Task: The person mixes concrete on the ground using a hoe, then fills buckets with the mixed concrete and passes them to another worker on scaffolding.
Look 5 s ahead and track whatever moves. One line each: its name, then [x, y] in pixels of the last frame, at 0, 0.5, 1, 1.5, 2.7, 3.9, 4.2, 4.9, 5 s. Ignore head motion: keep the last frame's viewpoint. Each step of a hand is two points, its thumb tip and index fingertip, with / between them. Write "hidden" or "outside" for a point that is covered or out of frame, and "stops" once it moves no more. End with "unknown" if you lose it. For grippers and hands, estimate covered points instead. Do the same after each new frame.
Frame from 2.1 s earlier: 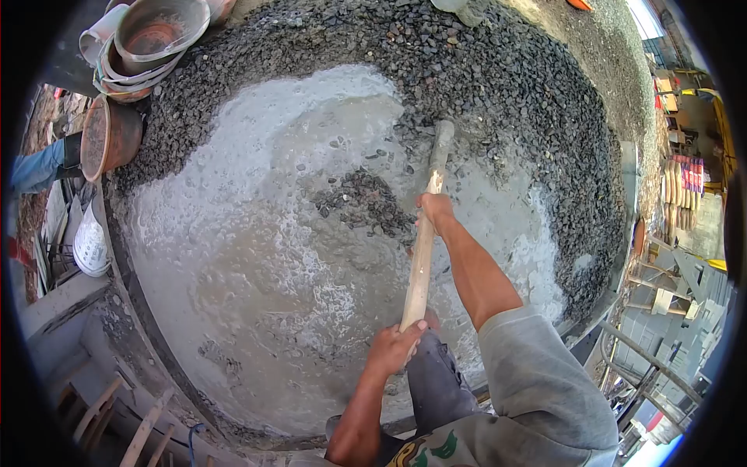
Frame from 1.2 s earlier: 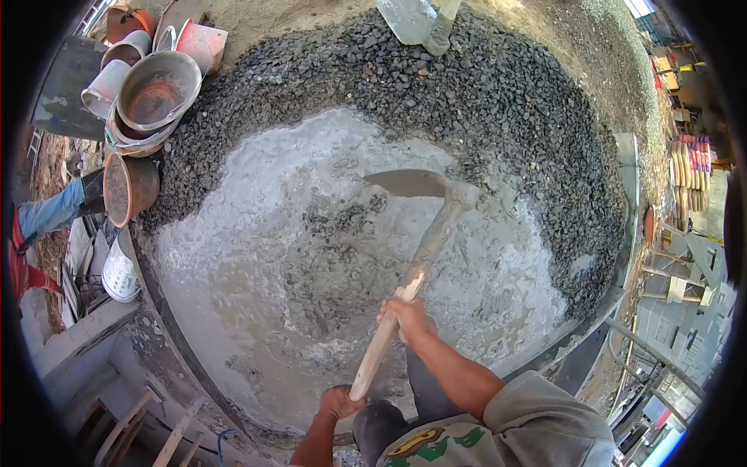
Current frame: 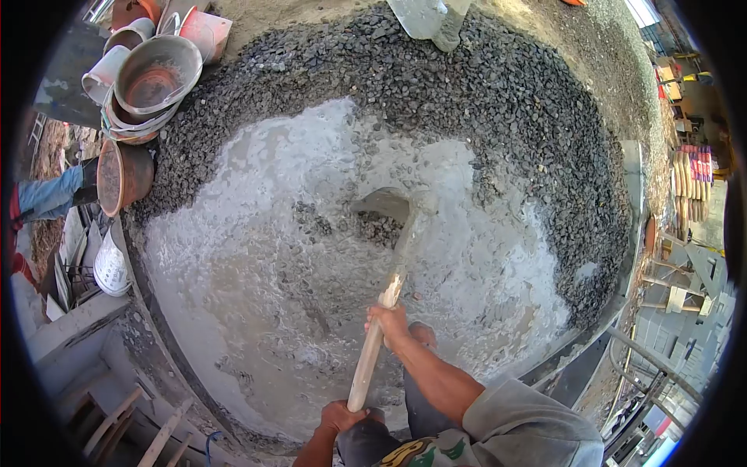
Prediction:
cement-coated hoe with chipped wooden handle: [393, 286] [448, 143] [401, 204] [394, 286] [407, 230] [397, 274] [425, 244] [375, 169] [376, 172]
hoe with pale curved wooden handle: [444, 20] [444, 20] [444, 20] [444, 20] [511, 184] [646, 149] stops
left hand: [368, 413]/[357, 408] [400, 273]/[388, 269] [406, 313]/[403, 323] [393, 372]/[383, 380] [388, 345]/[382, 352] [393, 396]/[382, 393] [385, 387]/[378, 376] [397, 260]/[392, 270] [398, 261]/[393, 271]
right hand: [371, 306]/[372, 306] [432, 150]/[431, 154] [393, 199]/[396, 202] [397, 235]/[424, 227] [532, 224]/[531, 223] [382, 272]/[385, 273] [398, 260]/[403, 262] [363, 155]/[366, 157] [365, 156]/[367, 157]

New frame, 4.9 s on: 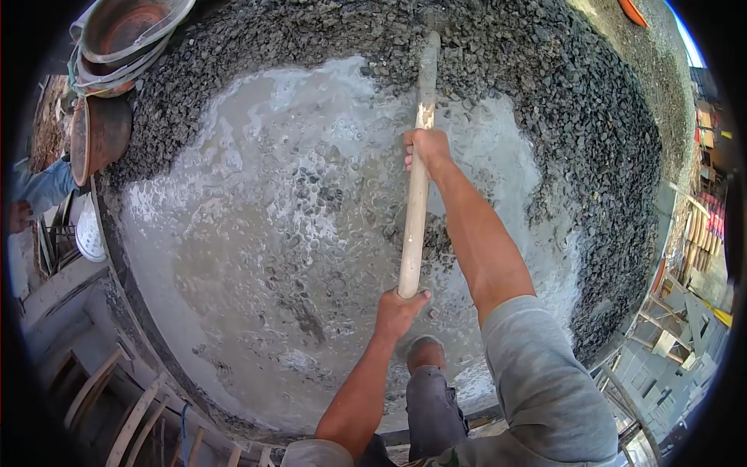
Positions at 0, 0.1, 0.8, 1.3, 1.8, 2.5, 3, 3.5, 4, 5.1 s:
cement-coated hoe with chipped wooden handle: [420, 163] [421, 168] [398, 322] [508, 258] [528, 178] [427, 327] [573, 157] [464, 280] [615, 244] [511, 187]
left hand: [428, 293]/[418, 302] [429, 295]/[420, 304] [388, 442]/[367, 435] [419, 420]/[410, 404] [479, 324]/[466, 324] [378, 450]/[365, 438] [504, 301]/[488, 294] [405, 405]/[387, 397] [471, 391]/[463, 376] [491, 313]/[481, 321]
right hand: [405, 139]/[408, 142] [407, 140]/[410, 142] [385, 301]/[386, 303] [484, 293]/[482, 300] [519, 163]/[517, 165] [406, 359]/[409, 359] [561, 146]/[557, 149] [453, 279]/[450, 281] [613, 296]/[606, 294] [502, 170]/[499, 176]

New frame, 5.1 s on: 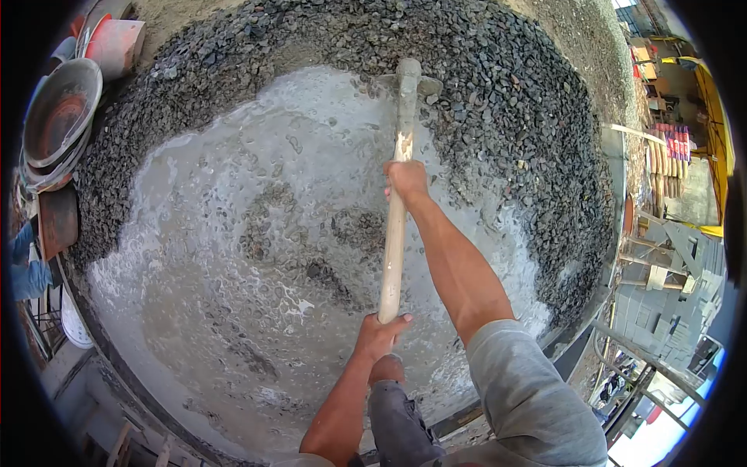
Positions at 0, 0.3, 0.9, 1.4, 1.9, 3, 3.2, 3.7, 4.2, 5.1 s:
cement-coated hoe with chipped wooden handle: [399, 187] [384, 187] [380, 239] [400, 236] [364, 326] [303, 229] [298, 329] [289, 466] [251, 432] [311, 436]
left hand: [409, 318]/[403, 327] [382, 314]/[378, 321] [390, 363]/[382, 375] [407, 345]/[406, 358] [368, 439]/[366, 441] [331, 399]/[312, 385] [338, 456]/[318, 446] outside outside outside
right hand: [389, 172]/[391, 178] [379, 171]/[380, 178] [370, 200]/[376, 203] [387, 188]/[389, 190] [354, 288]/[355, 289] [297, 175]/[301, 178] [286, 277]/[291, 277] [276, 462]/[280, 460] [238, 400]/[243, 399] [314, 398]/[317, 397]

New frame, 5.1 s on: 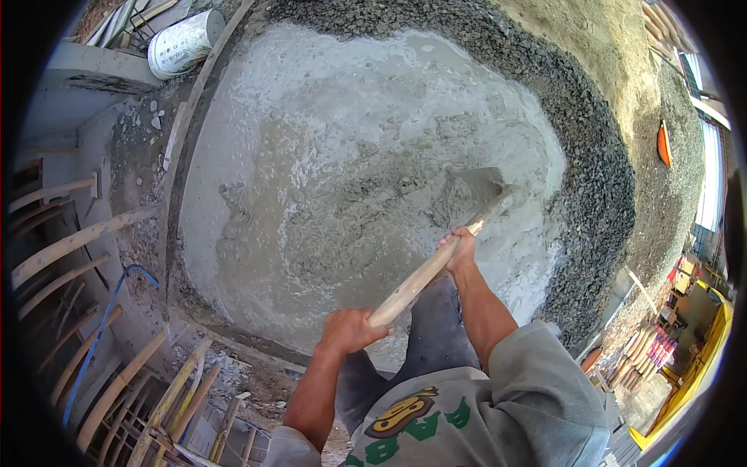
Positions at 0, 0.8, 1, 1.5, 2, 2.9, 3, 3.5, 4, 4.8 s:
cement-coated hoe with chipped wooden handle: [453, 243] [458, 158] [434, 167] [361, 307] [447, 159] [480, 228] [510, 191] [415, 256] [464, 223] [372, 294]
left hand: [391, 330]/[371, 321] [418, 267]/[396, 267] [409, 255]/[389, 260] [376, 415]/[364, 421] [421, 252]/[397, 254] [447, 344]/[424, 341] [471, 290]/[446, 285] [393, 371]/[368, 373] [428, 343]/[404, 340] [384, 403]/[363, 409]
right hand: [455, 228]/[453, 231] [457, 139]/[455, 145] [436, 144]/[434, 149] [348, 303]/[349, 305] [450, 129]/[450, 134] [473, 215]/[468, 219] [505, 175]/[501, 181] [404, 238]/[402, 243] [456, 213]/[454, 216] [356, 284]/[355, 287]

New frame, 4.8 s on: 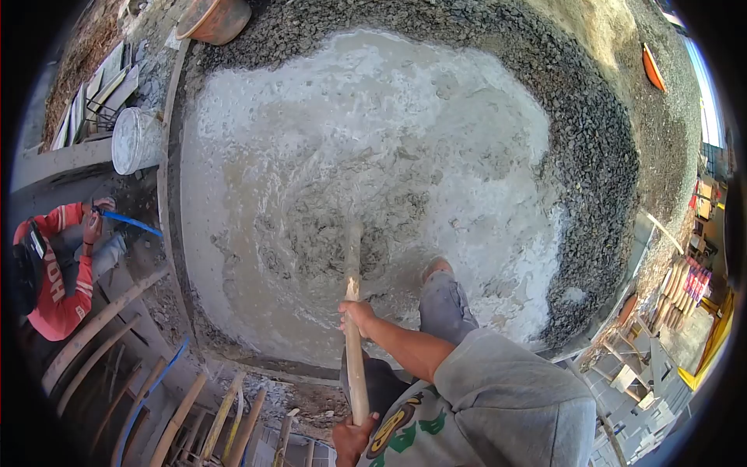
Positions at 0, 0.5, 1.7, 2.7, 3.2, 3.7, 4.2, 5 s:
cement-coated hoe with chipped wooden handle: [353, 315] [469, 190] [307, 260] [401, 241] [327, 326] [315, 249] [402, 288] [476, 224]
left hand: [375, 415]/[361, 421] [426, 286]/[407, 284] [347, 350]/[347, 355] [387, 342]/[374, 335] [368, 426]/[362, 426] [356, 335]/[357, 339] [420, 400]/[409, 398] [455, 313]/[428, 313]
right hand: [339, 307]/[341, 308] [471, 169]/[468, 173] [293, 246]/[298, 243] [399, 214]/[401, 215] [312, 330]/[316, 330] [306, 233]/[309, 229] [389, 285]/[391, 284] [470, 207]/[465, 211]

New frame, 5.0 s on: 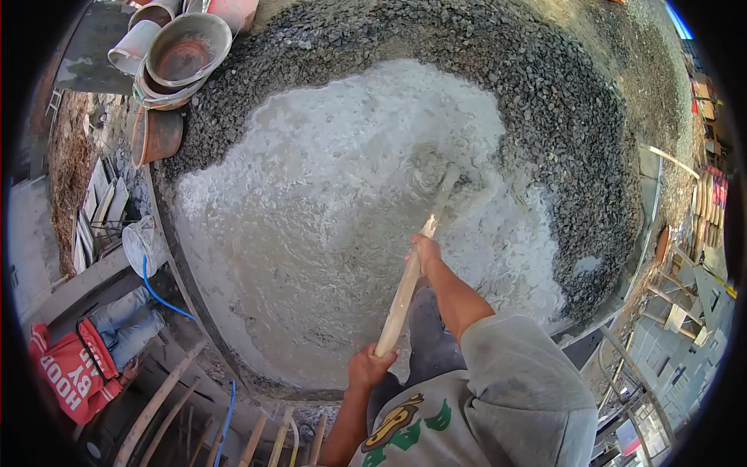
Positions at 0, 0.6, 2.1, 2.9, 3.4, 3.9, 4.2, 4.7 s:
cement-coated hoe with chipped wooden handle: [420, 255] [427, 225] [601, 223] [568, 206] [516, 194] [516, 194] hidden hidden
left hand: [397, 352]/[379, 352] [378, 365]/[355, 359] [241, 316]/[249, 315] [217, 270]/[227, 272] [190, 285]/[201, 285] [215, 318]/[225, 321] [209, 302]/[221, 307] [187, 295]/[202, 300]
right hand: [412, 238]/[412, 241] [416, 227]/[415, 230] [630, 223]/[610, 223] [541, 154]/[572, 157] [382, 9]/[402, 13] [380, 157]/[393, 156] [334, 112]/[348, 112] [239, 72]/[248, 73]

